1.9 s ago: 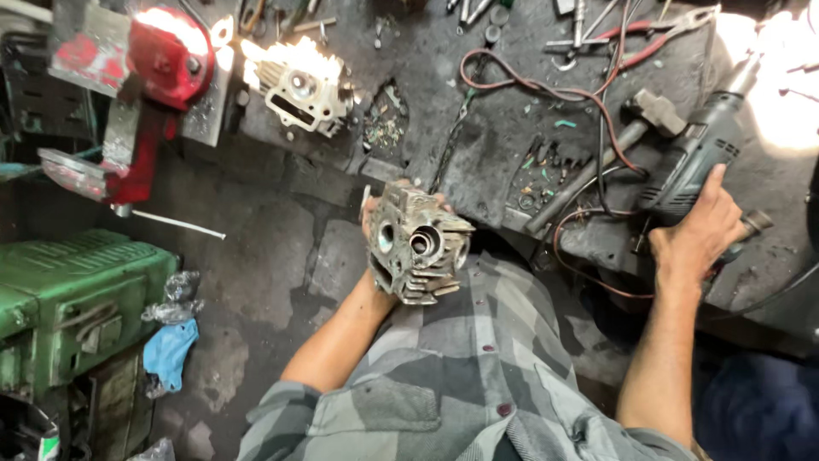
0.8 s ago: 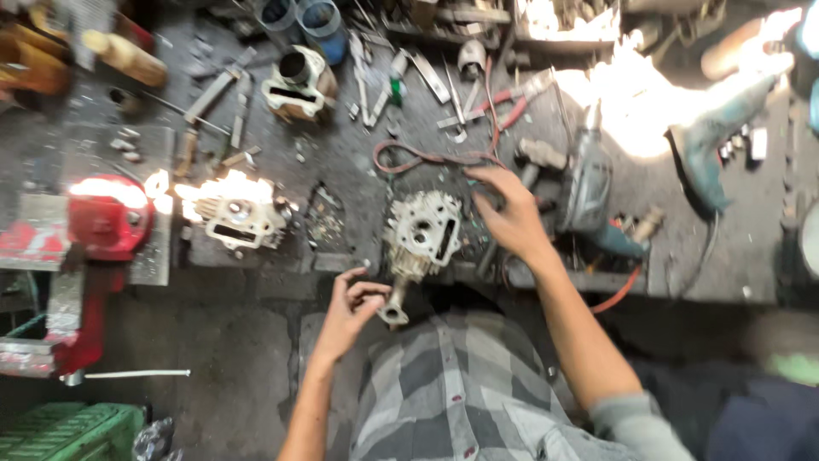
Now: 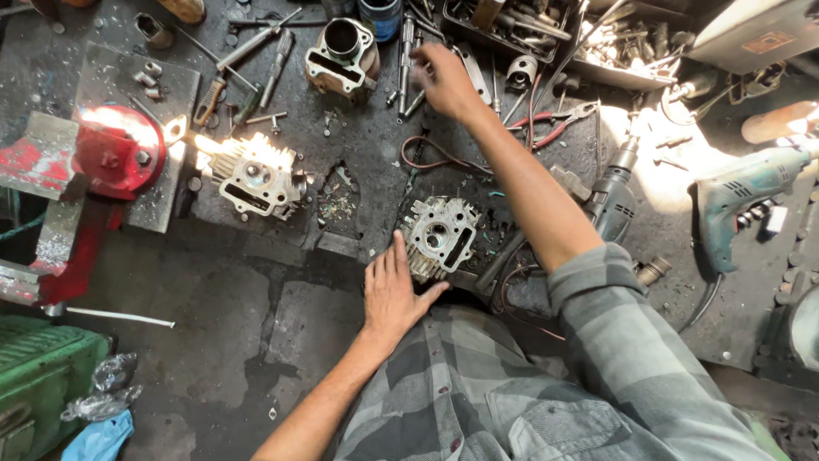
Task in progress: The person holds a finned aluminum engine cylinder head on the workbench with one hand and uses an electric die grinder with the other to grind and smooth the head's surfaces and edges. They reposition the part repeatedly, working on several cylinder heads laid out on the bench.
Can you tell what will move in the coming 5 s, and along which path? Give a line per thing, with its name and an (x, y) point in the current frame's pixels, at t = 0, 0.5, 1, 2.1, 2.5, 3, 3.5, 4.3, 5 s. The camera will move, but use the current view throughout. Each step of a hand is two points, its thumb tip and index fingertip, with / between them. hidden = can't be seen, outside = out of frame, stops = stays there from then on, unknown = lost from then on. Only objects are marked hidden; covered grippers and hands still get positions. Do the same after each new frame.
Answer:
finned aluminum cylinder head with intake pipe: (439, 237) (440, 231) (444, 226) (445, 224) (445, 224) (444, 228) (446, 233) (445, 232) (374, 204)
dark gray corded drill grinder: (613, 205) (613, 205) (613, 205) (613, 205) (613, 205) (613, 205) (613, 205) (605, 216) (599, 340)
green-handled screwdriver: (450, 112) (462, 156) (477, 209) (468, 206) (454, 240) (473, 77) (444, 87) stops
left hand: (445, 286)/(393, 232) (449, 278)/(395, 222) (444, 266)/(404, 227) (440, 266)/(405, 227) (441, 265)/(407, 228) (440, 271)/(406, 232) (424, 274)/(407, 205) (433, 177)/(391, 162) (398, 163)/(383, 140)
right hand: (402, 62)/(405, 35) (586, 33)/(558, 57) (540, 187)/(535, 187) (484, 177)/(473, 196) (426, 275)/(417, 276) (502, 18)/(488, 20) (512, 109)/(518, 95) (579, 266)/(646, 238) (582, 447)/(590, 409)

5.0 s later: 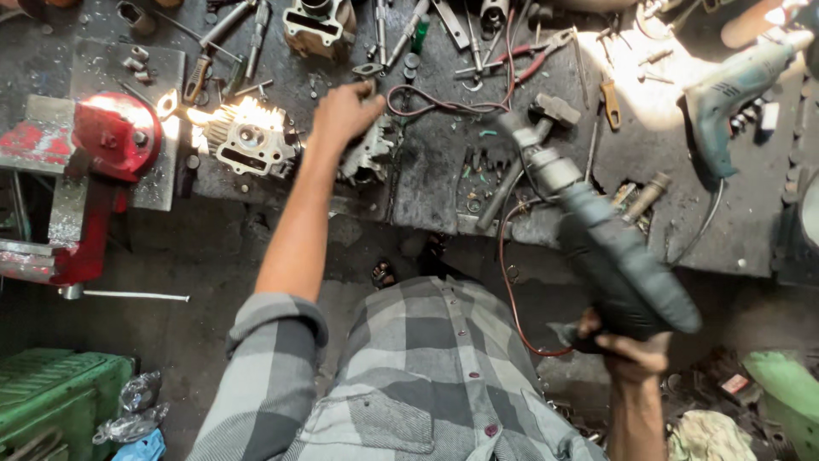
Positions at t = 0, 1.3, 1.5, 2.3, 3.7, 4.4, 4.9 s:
finned aluminum cylinder head with intake pipe: (367, 149) (354, 150) (354, 152) (358, 159) (404, 147) stops
dark gray corded drill grinder: (608, 250) (420, 283) (427, 278) (448, 270) (501, 270) (499, 274) (490, 258)
left hand: (384, 99)/(367, 83) (365, 107)/(346, 89) (362, 107)/(345, 89) (368, 110)/(347, 92) (414, 96)/(402, 91) (415, 97)/(402, 91) (417, 96)/(408, 89)
right hand: (604, 344)/(607, 306) (438, 340)/(445, 275) (448, 342)/(450, 269) (480, 324)/(477, 262) (528, 345)/(520, 302) (518, 345)/(511, 313) (511, 326)/(494, 291)

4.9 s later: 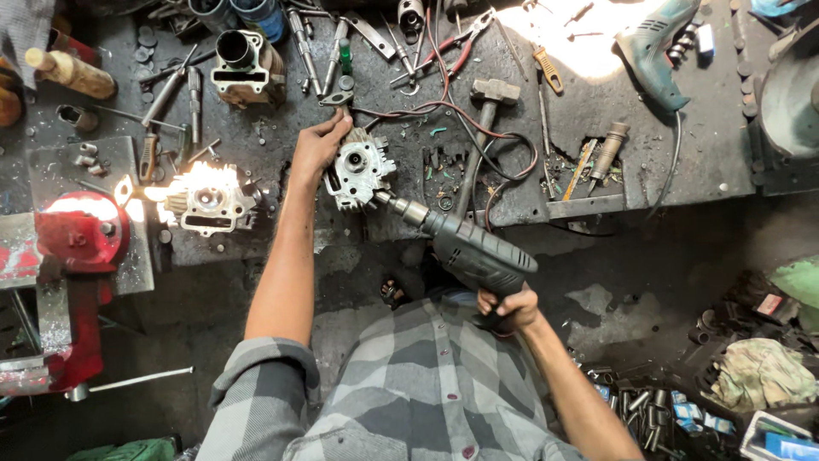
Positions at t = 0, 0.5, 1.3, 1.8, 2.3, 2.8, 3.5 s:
finned aluminum cylinder head with intake pipe: (357, 169) (355, 175) (358, 175) (363, 176) (358, 178) (357, 172) (371, 196)
dark gray corded drill grinder: (473, 250) (424, 298) (479, 246) (446, 286) (452, 280) (486, 245) (426, 216)
left hand: (352, 117)/(345, 113) (351, 122)/(350, 117) (335, 121)/(335, 123) (333, 127)/(332, 121) (343, 128)/(334, 122) (319, 119)/(328, 122) (315, 232)/(316, 220)
right hand: (507, 312)/(482, 282) (443, 336)/(457, 291) (521, 305)/(495, 289) (451, 346)/(456, 315) (475, 338)/(476, 267) (534, 317)/(513, 292) (469, 269)/(462, 219)

